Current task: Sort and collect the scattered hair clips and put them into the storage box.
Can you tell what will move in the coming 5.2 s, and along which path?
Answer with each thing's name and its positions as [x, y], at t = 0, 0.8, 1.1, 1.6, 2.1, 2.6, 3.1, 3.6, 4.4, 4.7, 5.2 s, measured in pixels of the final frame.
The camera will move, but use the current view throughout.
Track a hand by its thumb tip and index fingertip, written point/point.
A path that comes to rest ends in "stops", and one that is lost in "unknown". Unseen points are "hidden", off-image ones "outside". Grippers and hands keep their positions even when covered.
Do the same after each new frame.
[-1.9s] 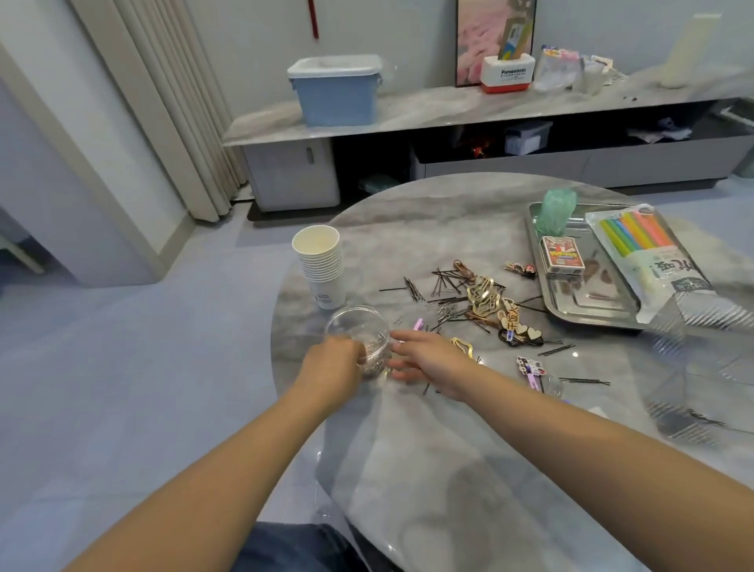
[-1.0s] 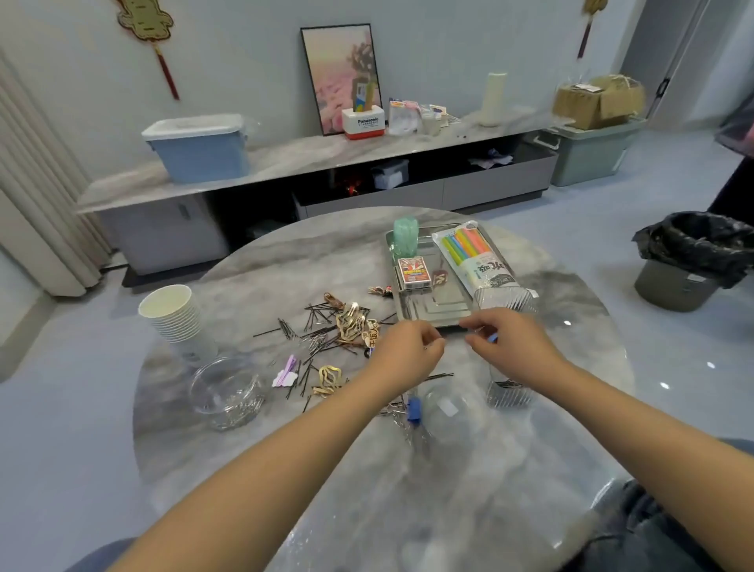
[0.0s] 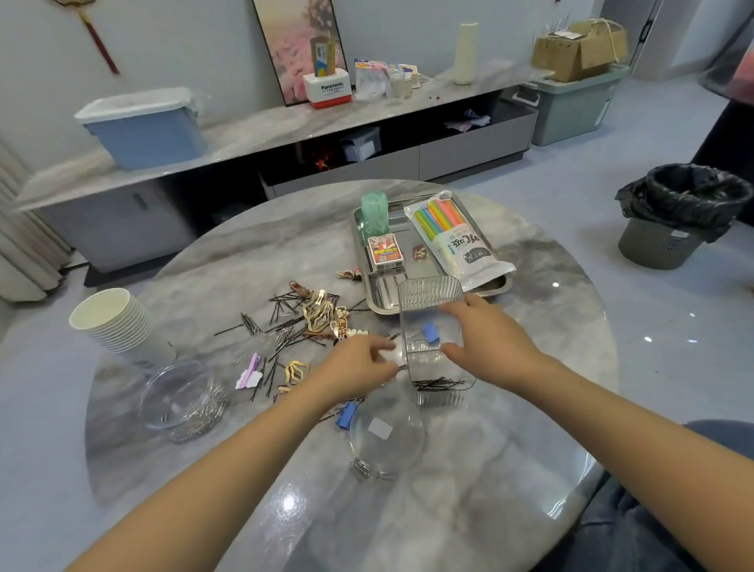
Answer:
blue hair clip: [346, 415] [344, 415] [372, 370] [433, 286] [446, 334] stops
purple hair clip with patterned cartoon tag: [359, 372] [359, 372] [359, 372] [359, 372] [365, 372] [369, 332] [368, 332] [363, 339] [367, 346] [370, 337] [378, 330]
black hair clip with cream hearts: [357, 337] [357, 337] [357, 337] [357, 337] [357, 337] [355, 338] [353, 339] hidden hidden [386, 315] [395, 308]
hair clip with orange letters: [341, 322] [341, 322] [341, 322] [341, 322] [341, 322] [342, 328] [344, 334] [346, 342] [347, 338] [345, 331] [363, 330]
left hand: [394, 360]/[399, 338] [342, 417]/[360, 400] [375, 379]/[383, 356] [365, 336]/[363, 319] [364, 379]/[355, 353] [367, 343]/[373, 336] [362, 348]/[356, 327] [330, 335]/[327, 333] [372, 345]/[373, 333] [370, 337]/[362, 319] [368, 326]/[365, 288]
right hand: [441, 333]/[439, 300] [410, 354]/[400, 329] [392, 350]/[394, 338] [434, 289]/[433, 279] [419, 302]/[414, 286] [373, 337]/[371, 317] [384, 325]/[384, 329] [378, 332]/[381, 334] [366, 327]/[368, 310] [366, 321]/[358, 319] [379, 310]/[355, 312]

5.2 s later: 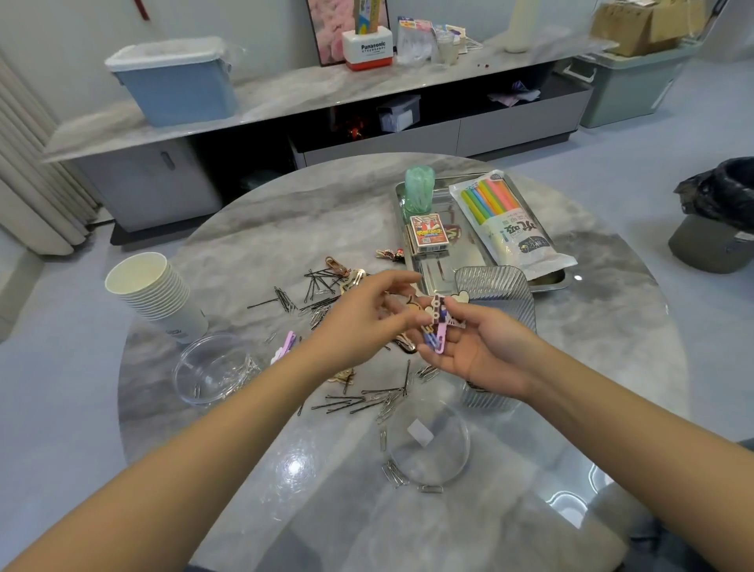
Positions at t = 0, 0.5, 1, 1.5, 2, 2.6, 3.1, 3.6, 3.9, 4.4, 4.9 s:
purple hair clip with patterned cartoon tag: [439, 324] [448, 308] [451, 307] [450, 315] [459, 311] [548, 280] [558, 280] [529, 298] hidden hidden hidden
black hair clip with cream hearts: [457, 300] [467, 287] [467, 287] [465, 294] [472, 289] [559, 256] [565, 255] [522, 284] [515, 298] [502, 322] [490, 345]
hair clip with orange letters: [419, 321] [427, 309] [428, 308] [426, 318] [436, 314] [521, 284] [528, 285] [506, 315] hidden hidden hidden
black wavy hair clip: [404, 342] [401, 336] [388, 352] [377, 368] [381, 352] [488, 307] [490, 333] [484, 358] stops
left hand: [428, 318]/[426, 276] [390, 324]/[398, 314] [381, 343]/[387, 327] [362, 350]/[378, 344] [367, 345]/[371, 343] [472, 309]/[477, 305] [490, 321]/[490, 307] [474, 321]/[479, 306] [468, 321]/[472, 304] [404, 332]/[408, 319] [331, 379]/[341, 347]
right hand: [438, 301]/[412, 301] [436, 294]/[423, 294] [431, 302]/[422, 299] [430, 309]/[419, 309] [436, 303]/[426, 305] [520, 276]/[512, 265] [534, 277]/[524, 269] [519, 304]/[512, 308] [505, 320]/[491, 301] [424, 334]/[415, 314] [388, 379]/[377, 354]

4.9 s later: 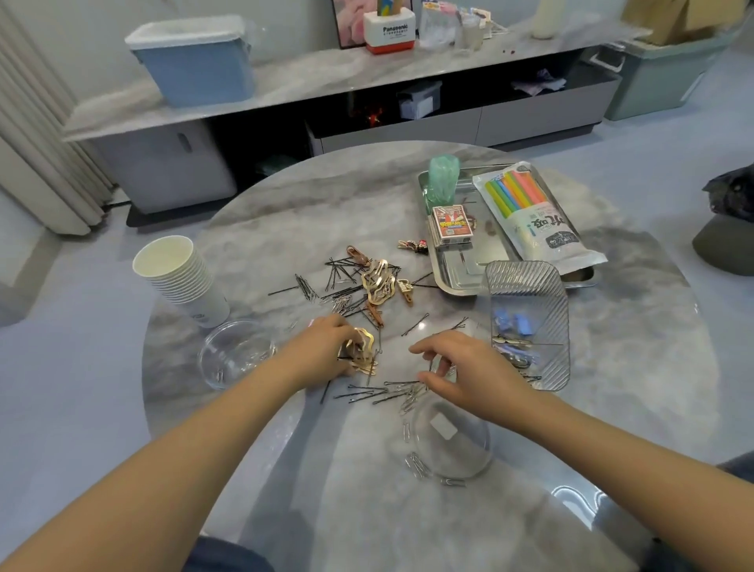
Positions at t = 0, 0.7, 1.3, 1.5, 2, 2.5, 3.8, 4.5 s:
amber oval hair clip: [362, 346] [419, 351] [437, 357] [436, 352] [432, 366] [449, 331] [443, 322] [432, 327]
pale yellow hair clip: [360, 366] [362, 356] [362, 349] [393, 350] [421, 356] [433, 339] [429, 331] [420, 338]
green wavy hair clip: [377, 284] [377, 284] [377, 284] [377, 284] [377, 284] [377, 284] [391, 316] [382, 320]
left hand: [353, 368]/[363, 338] [404, 357]/[406, 352] [352, 330]/[363, 335] [379, 331]/[387, 335] [420, 331]/[413, 333] [375, 312]/[357, 297] [370, 308]/[380, 312] [366, 302]/[373, 307]
right hand: [415, 372]/[404, 346] [420, 351]/[416, 355] [437, 348]/[427, 324] [440, 345]/[420, 326] [413, 357]/[419, 347] [432, 341]/[434, 320] [431, 338]/[428, 330] [426, 344]/[422, 337]

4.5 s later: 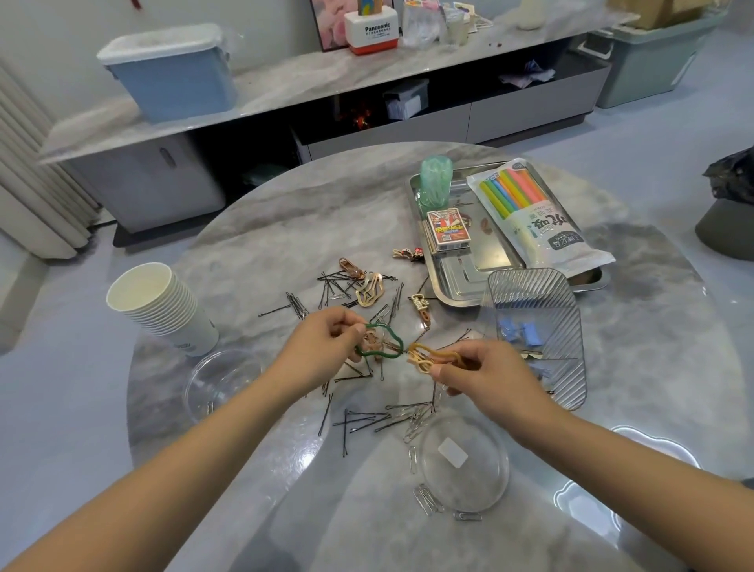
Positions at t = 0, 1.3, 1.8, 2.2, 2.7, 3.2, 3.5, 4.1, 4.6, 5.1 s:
amber oval hair clip: [434, 354] [432, 365] [430, 365] [438, 366] [442, 361] [474, 325] [524, 312] hidden hidden hidden
pale yellow hair clip: [422, 362] [415, 371] [413, 378] [419, 377] [422, 369] [441, 331] [493, 325] hidden hidden hidden
green wavy hair clip: [379, 342] [377, 359] [403, 391] [412, 382] [415, 375] [433, 321] [488, 310] hidden hidden hidden
small brown hair clip: [372, 335] [372, 335] [372, 335] [374, 344] [380, 359] [429, 312] hidden hidden hidden hidden
left hand: [362, 324]/[369, 330] [366, 347]/[367, 351] [396, 370]/[407, 370] [374, 349]/[367, 319] [383, 361]/[389, 350] [412, 317]/[418, 315] [471, 309]/[470, 305] [524, 328]/[515, 320] [476, 301]/[482, 302] [356, 287]/[360, 273]
right hand: [429, 368]/[424, 362] [426, 372]/[417, 367] [420, 380]/[418, 368] [423, 375]/[425, 376] [424, 366]/[426, 368] [448, 331]/[453, 328] [496, 321]/[501, 315] [532, 337]/[532, 313] [491, 307]/[484, 297] [400, 289]/[399, 268]

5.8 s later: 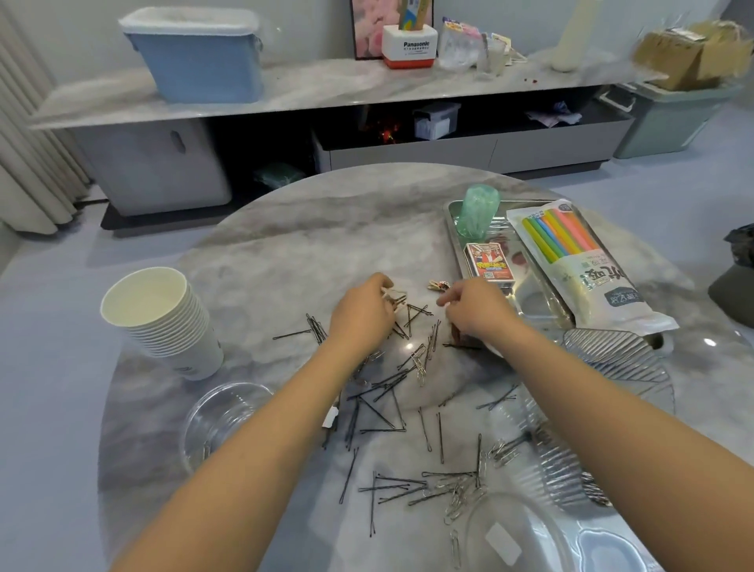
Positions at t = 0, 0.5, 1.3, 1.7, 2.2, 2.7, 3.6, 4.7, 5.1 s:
peach wavy hair clip: [394, 300] [385, 299] [409, 303] [488, 375] [583, 405] hidden hidden hidden hidden
brown oval hair clip: [382, 295] [382, 297] [416, 302] [496, 371] hidden hidden hidden hidden hidden
small gold and brown hair clip: [455, 333] [448, 320] [437, 298] [532, 369] [637, 409] [637, 405] hidden hidden hidden
red and black hair clip: [441, 287] [442, 300] [446, 327] [567, 410] [700, 443] [687, 436] [604, 422] stops
left hand: [382, 294]/[388, 284] [370, 297]/[381, 267] [405, 310]/[406, 304] [486, 390]/[493, 377] [593, 418]/[583, 421] [615, 402]/[605, 377] [591, 403]/[584, 376] [376, 426]/[383, 395] [334, 422]/[338, 398]
right hand: [456, 306]/[441, 302] [444, 283]/[441, 277] [433, 297]/[424, 298] [534, 371]/[519, 374] [670, 395]/[664, 396] [669, 387]/[655, 388] [615, 392]/[607, 373] [499, 481]/[490, 442] [491, 471]/[484, 438]

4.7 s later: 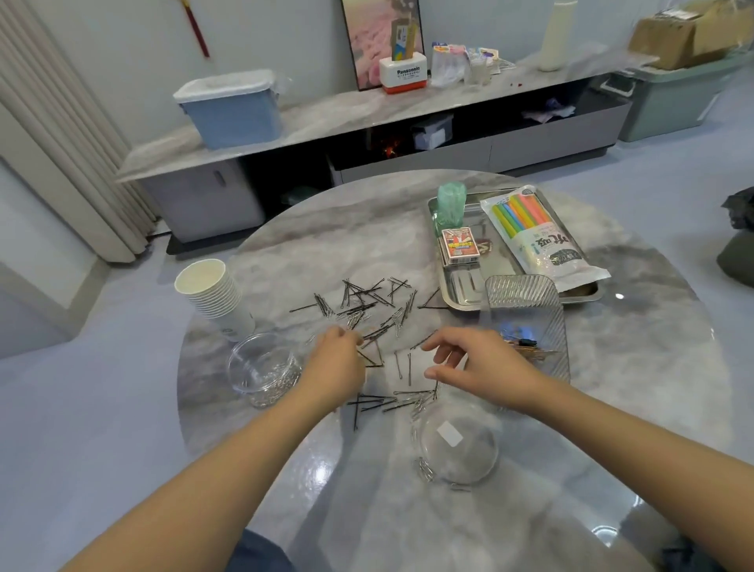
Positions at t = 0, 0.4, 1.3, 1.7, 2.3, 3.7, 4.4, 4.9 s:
purple hair clip with white tag: hidden hidden [491, 316] [506, 343] stops
bunch of black bobby pins: [379, 402] [379, 402] hidden hidden [388, 405] [415, 392] [422, 386] [434, 380]
left hand: [354, 356]/[362, 338] [330, 361]/[334, 347] [467, 341]/[462, 317] [420, 352]/[425, 346] [375, 407]/[373, 398] [397, 394]/[399, 384] [411, 394]/[404, 402] [404, 410]/[388, 412]
right hand: [424, 372]/[421, 350] [423, 370]/[421, 351] [498, 315]/[498, 315] [519, 319]/[510, 314] [437, 388]/[431, 376] [425, 395]/[415, 405] [421, 390]/[409, 401] [425, 391]/[423, 400]

